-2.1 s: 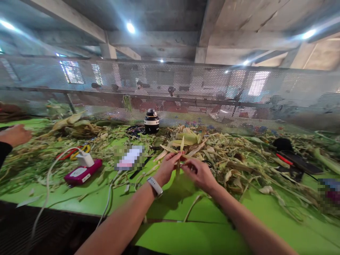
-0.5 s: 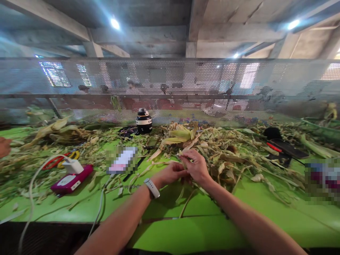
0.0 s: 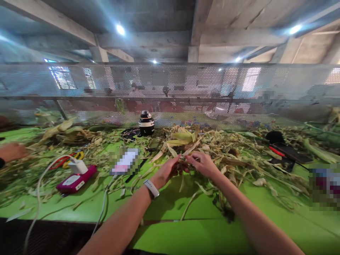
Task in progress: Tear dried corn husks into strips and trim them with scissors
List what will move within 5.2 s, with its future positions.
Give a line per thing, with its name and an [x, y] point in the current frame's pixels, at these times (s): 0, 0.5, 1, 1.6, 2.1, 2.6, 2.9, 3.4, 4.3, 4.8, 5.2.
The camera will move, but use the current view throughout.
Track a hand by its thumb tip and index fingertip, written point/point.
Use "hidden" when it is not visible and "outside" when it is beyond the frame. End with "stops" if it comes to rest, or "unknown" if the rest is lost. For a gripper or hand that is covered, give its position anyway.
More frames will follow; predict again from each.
thin twisted corn husk strip: [181, 161] [182, 164] [178, 161] [176, 155] [169, 153] [172, 156] [173, 157] [174, 157] [176, 158] stops
left hand: [182, 155]/[188, 165] [186, 160]/[185, 166] [179, 154]/[179, 156] [177, 147]/[177, 150] [168, 149]/[170, 150] [171, 155]/[176, 150] [172, 154]/[175, 153] [172, 156]/[173, 152] [175, 161]/[175, 157] [181, 166]/[179, 160] [180, 166]/[177, 160]
right hand: [186, 157]/[190, 164] [188, 153]/[191, 158] [189, 155]/[190, 156] [194, 163]/[190, 161] [197, 153]/[193, 153] [174, 162]/[177, 165] [175, 164]/[179, 167] [181, 161]/[181, 159] [180, 159]/[179, 161] [182, 158]/[182, 159] [181, 159]/[183, 159]

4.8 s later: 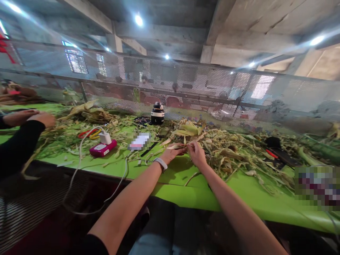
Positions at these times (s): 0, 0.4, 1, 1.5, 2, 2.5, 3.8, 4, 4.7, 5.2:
left hand: [187, 150]/[186, 146] [186, 150]/[184, 145] [185, 147]/[183, 145] [185, 149]/[183, 150] [183, 149]/[185, 147] [187, 147]/[187, 145] [179, 143]/[177, 142] [181, 144]/[180, 144] [187, 147]/[184, 146] [185, 144]/[181, 144]
right hand: [188, 145]/[188, 147] [187, 146]/[188, 147] [185, 147]/[188, 143] [186, 147]/[185, 149] [187, 146]/[187, 148] [189, 145]/[189, 146] [182, 150]/[181, 152] [181, 150]/[180, 151] [188, 145]/[189, 145] [186, 146]/[185, 146]

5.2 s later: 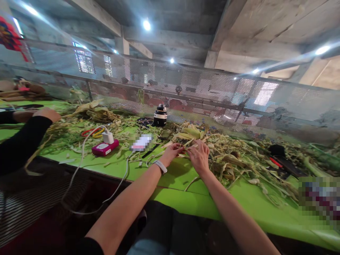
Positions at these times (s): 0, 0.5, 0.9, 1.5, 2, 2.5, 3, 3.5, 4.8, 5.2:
thin twisted corn husk strip: [185, 147] [184, 144] [184, 147] [182, 150] [183, 151] [183, 149] [185, 148] [185, 150] [189, 152] [191, 156]
right hand: [188, 150]/[187, 150] [198, 146]/[195, 144] [188, 150]/[186, 147] [183, 153]/[180, 151] [184, 152]/[182, 152] [184, 153]/[180, 151] [188, 149]/[189, 152] [188, 151]/[189, 154] [188, 151]/[188, 150] [189, 152]/[191, 151]

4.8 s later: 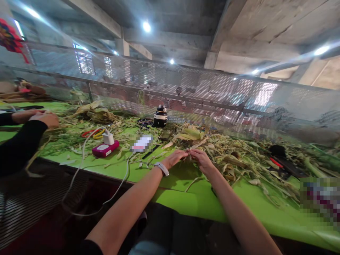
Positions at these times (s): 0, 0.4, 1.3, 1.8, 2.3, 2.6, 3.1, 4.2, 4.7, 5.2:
thin twisted corn husk strip: [189, 153] [191, 156] [191, 153] [192, 157] [187, 148] [190, 154] [189, 151] [186, 147] [184, 147] [183, 149]
right hand: [189, 152]/[188, 151] [190, 153]/[191, 152] [191, 151]/[191, 151] [190, 151]/[191, 152] [193, 147]/[192, 155] [194, 147]/[194, 151] [195, 147]/[196, 151] [188, 151]/[189, 155] [181, 156]/[184, 160] [180, 161]/[183, 163]

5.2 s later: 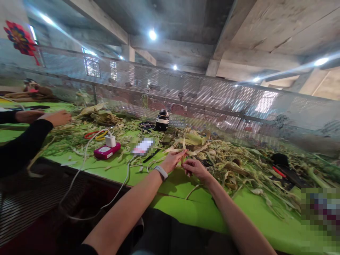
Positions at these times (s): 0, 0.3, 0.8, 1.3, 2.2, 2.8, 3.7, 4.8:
thin twisted corn husk strip: [184, 154] [186, 151] [185, 152] [191, 160] [190, 168] [190, 161] [191, 156] [183, 150]
right hand: [181, 166]/[184, 169] [192, 153]/[193, 156] [185, 160]/[188, 167] [196, 153]/[194, 154] [190, 155]/[191, 156] [193, 153]/[195, 158] [195, 152]/[193, 154] [184, 160]/[183, 160]

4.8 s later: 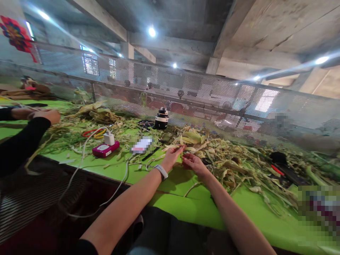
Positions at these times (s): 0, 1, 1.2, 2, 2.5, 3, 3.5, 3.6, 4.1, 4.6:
thin twisted corn husk strip: [182, 149] [186, 150] [186, 152] [189, 152] [183, 150] [186, 153] [188, 154] [189, 155] [189, 153] [184, 152]
left hand: [186, 147]/[186, 147] [185, 156]/[187, 153] [184, 157]/[188, 155] [191, 157]/[189, 153] [186, 152]/[182, 152] [187, 161]/[185, 161] [187, 155]/[185, 152] [189, 156]/[185, 152] [190, 156]/[186, 152] [185, 151]/[180, 150]
right hand: [183, 158]/[182, 159] [190, 152]/[188, 155] [190, 152]/[189, 155] [190, 152]/[191, 156] [187, 154]/[188, 156] [189, 155]/[187, 158] [188, 154]/[190, 157] [188, 154]/[190, 157] [187, 152]/[190, 156] [182, 156]/[186, 157]

